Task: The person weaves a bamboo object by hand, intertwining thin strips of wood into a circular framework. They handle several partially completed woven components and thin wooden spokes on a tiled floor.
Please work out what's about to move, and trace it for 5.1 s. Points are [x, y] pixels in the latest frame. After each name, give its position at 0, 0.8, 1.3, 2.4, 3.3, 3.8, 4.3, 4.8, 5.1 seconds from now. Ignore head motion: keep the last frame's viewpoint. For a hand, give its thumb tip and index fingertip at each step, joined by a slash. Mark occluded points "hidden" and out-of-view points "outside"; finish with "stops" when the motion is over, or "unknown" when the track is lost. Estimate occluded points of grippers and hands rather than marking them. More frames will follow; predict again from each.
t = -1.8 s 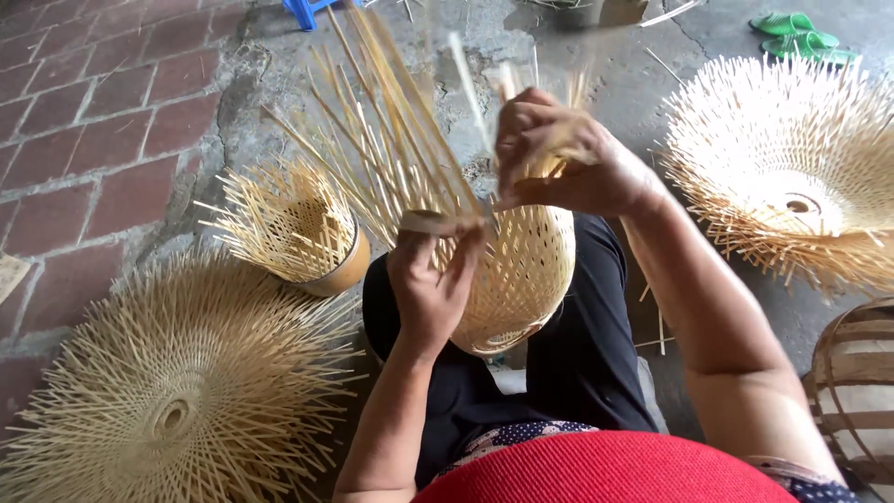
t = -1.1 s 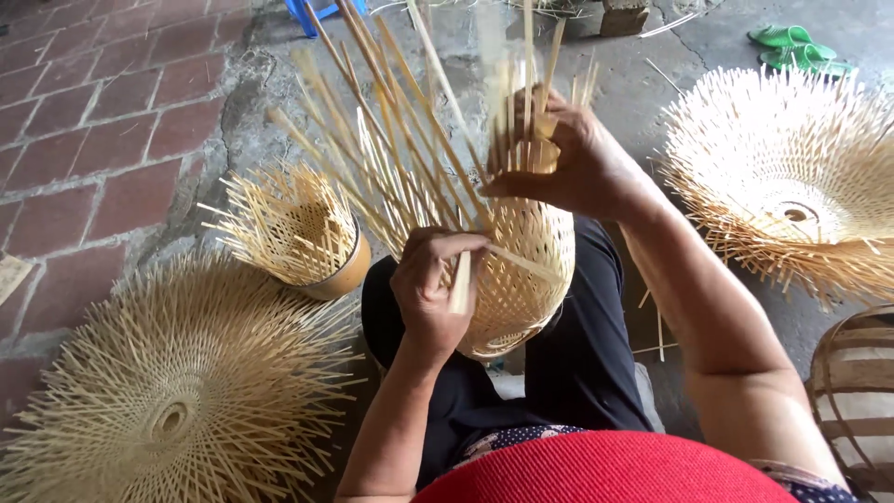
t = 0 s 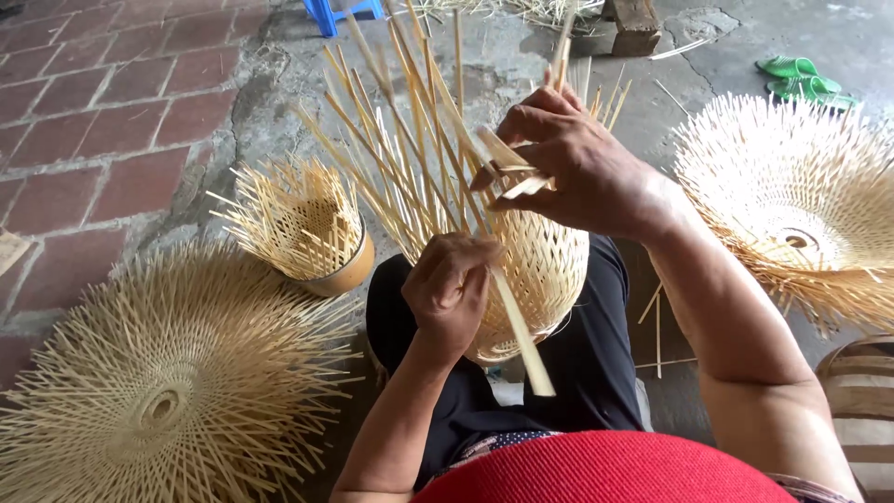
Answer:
partially woven bamboo basket with long strips: [513, 271] [502, 268] [503, 260] [494, 261] [507, 257] [505, 260] stops
left hand: [495, 249]/[491, 253] [501, 235]/[480, 229] [457, 237]/[444, 229] [432, 268]/[378, 265] [468, 268]/[454, 260] [477, 242]/[461, 217] [488, 255]/[479, 247] [495, 254]/[494, 260] [494, 242]/[477, 241]
right hand: [492, 211]/[492, 179] [499, 230]/[498, 218] [506, 177]/[517, 174] [492, 162]/[493, 155] [501, 175]/[505, 168] [495, 186]/[498, 179] [493, 196]/[498, 177] [482, 220]/[493, 185] [506, 224]/[504, 203]

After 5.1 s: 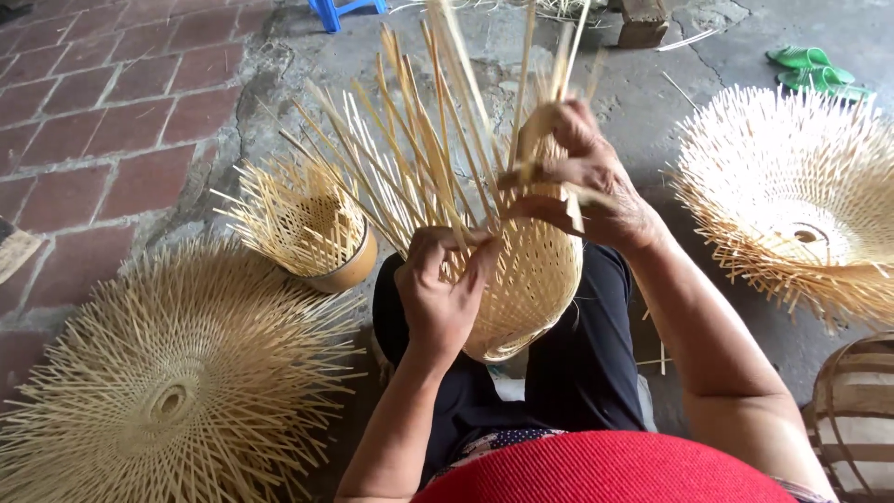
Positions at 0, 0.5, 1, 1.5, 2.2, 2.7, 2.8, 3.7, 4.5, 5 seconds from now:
left hand: [496, 244]/[478, 243] [483, 253]/[455, 262] [490, 248]/[499, 250] [496, 254]/[479, 249] [460, 259]/[442, 242] [468, 259]/[442, 223] [472, 250]/[427, 198] [486, 276]/[473, 270] [484, 274]/[478, 272] [480, 263]/[477, 270]
right hand: [507, 226]/[505, 205] [487, 208]/[498, 177] [477, 225]/[514, 178] [487, 215]/[488, 177] [481, 195]/[501, 169] [474, 198]/[459, 167] [483, 199]/[465, 178] [484, 213]/[461, 193] [465, 251]/[466, 217] [465, 254]/[475, 218]

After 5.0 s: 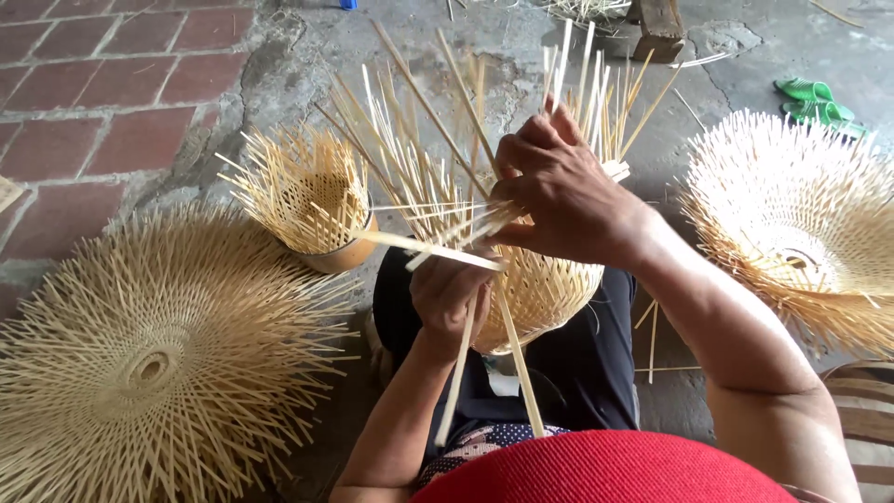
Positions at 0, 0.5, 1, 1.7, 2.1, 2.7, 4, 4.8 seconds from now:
partially woven bamboo basket with long strips: [520, 265] [515, 268] [520, 265] [524, 270] [520, 268] [520, 267] [502, 261] [524, 264]
left hand: [499, 259]/[496, 266] [506, 254]/[496, 254] [495, 259]/[482, 253] [500, 253]/[501, 255] [496, 250]/[491, 248] [490, 254]/[480, 255] [438, 243]/[427, 226] [501, 234]/[487, 197]
right hand: [485, 249]/[498, 214] [533, 220]/[506, 145] [494, 197]/[499, 169] [492, 213]/[500, 178] [501, 228]/[501, 192] [488, 213]/[502, 170] [476, 203]/[491, 175] [544, 173]/[553, 161]

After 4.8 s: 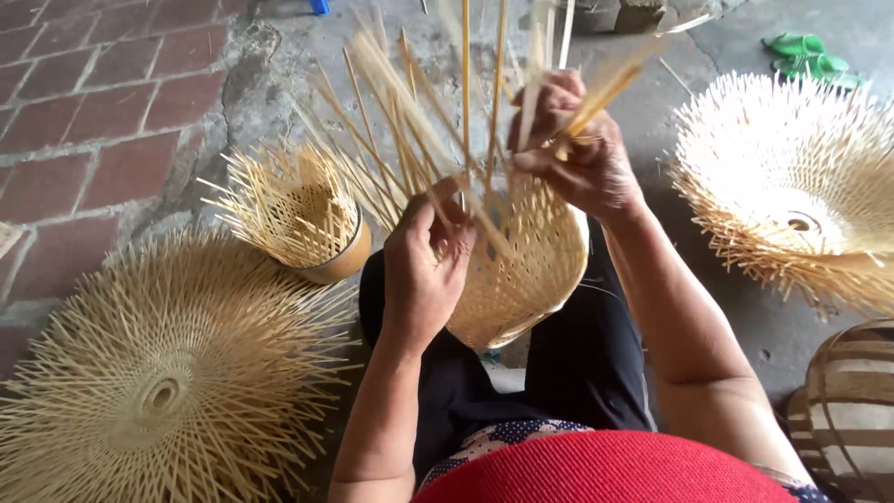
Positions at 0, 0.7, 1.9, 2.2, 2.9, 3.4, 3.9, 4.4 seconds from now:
left hand: [477, 225]/[458, 189] [479, 233]/[462, 225] [495, 248]/[491, 242] [500, 258]/[505, 247] [495, 244]/[488, 237] [497, 250]/[491, 250] [486, 247]/[480, 244] [478, 242]/[472, 240]
right hand: [513, 158]/[521, 145] [491, 166]/[510, 152] [485, 184]/[503, 162] [480, 201]/[498, 159] [491, 188]/[520, 130] [457, 218]/[464, 187] [471, 177]/[491, 145] [462, 218]/[471, 179]

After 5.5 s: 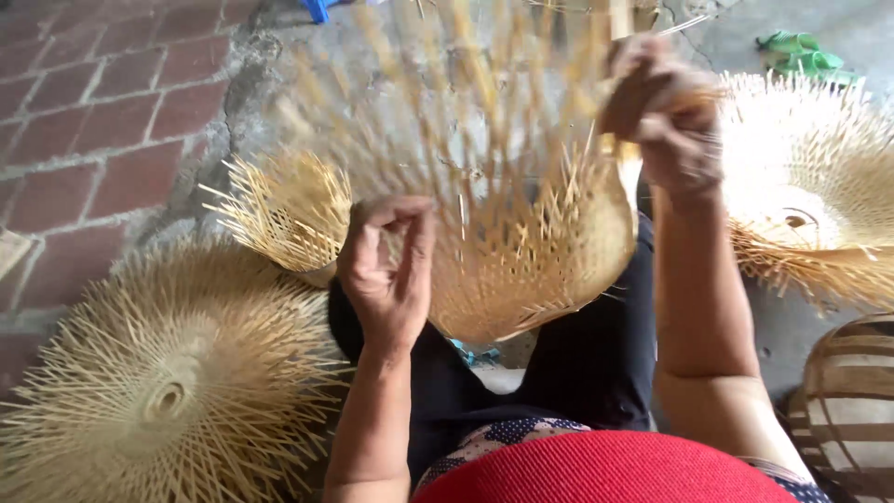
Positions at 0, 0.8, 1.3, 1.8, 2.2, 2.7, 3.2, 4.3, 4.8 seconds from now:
partially woven bamboo basket with long strips: [511, 243] [481, 246] [497, 244] [502, 242] [499, 242] [501, 243] [504, 247] stops
left hand: [430, 218]/[423, 208] [370, 248]/[334, 211] [483, 241]/[477, 207] [471, 229]/[448, 177] [463, 219]/[443, 184] [470, 256]/[460, 249] [505, 244]/[504, 245] [496, 244]/[497, 246] [496, 256]/[497, 257]
right hand: [647, 124]/[645, 81] [537, 145]/[533, 122] [507, 160]/[512, 149] [507, 165]/[514, 157] [506, 163]/[515, 154] [507, 166]/[523, 157] [513, 183]/[501, 142] [503, 217]/[507, 171] [492, 218]/[488, 166]

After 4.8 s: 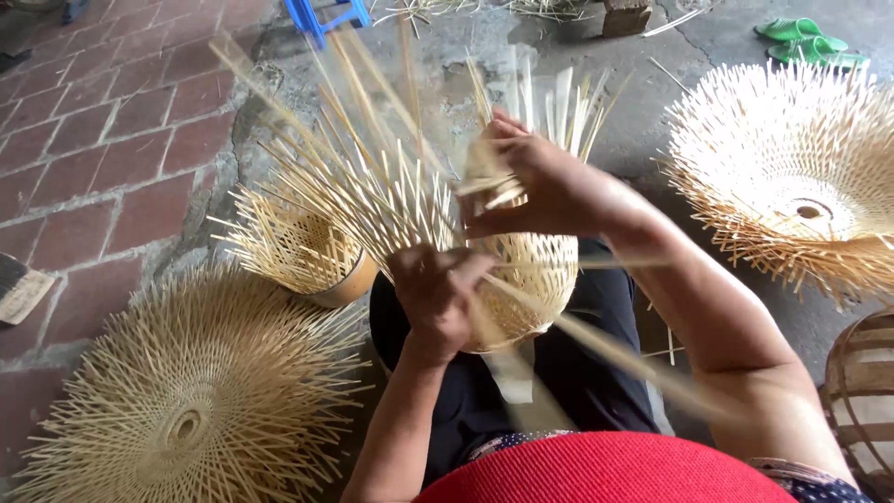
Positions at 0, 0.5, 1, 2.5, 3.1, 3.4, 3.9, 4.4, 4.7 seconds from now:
partially woven bamboo basket with long strips: [494, 258] [491, 262] [487, 259] [479, 264] [499, 285] [489, 275] [477, 270] [485, 269] [486, 272]
left hand: [482, 266]/[482, 267] [481, 258]/[467, 262] [475, 249]/[464, 269] [451, 227]/[447, 217] [485, 255]/[468, 227] [487, 265]/[480, 240] [469, 273]/[455, 259] [471, 272]/[453, 262] [443, 267]/[425, 249]
right hand: [475, 229]/[467, 179] [496, 194]/[496, 176] [458, 222]/[466, 188] [470, 202]/[466, 218] unknown

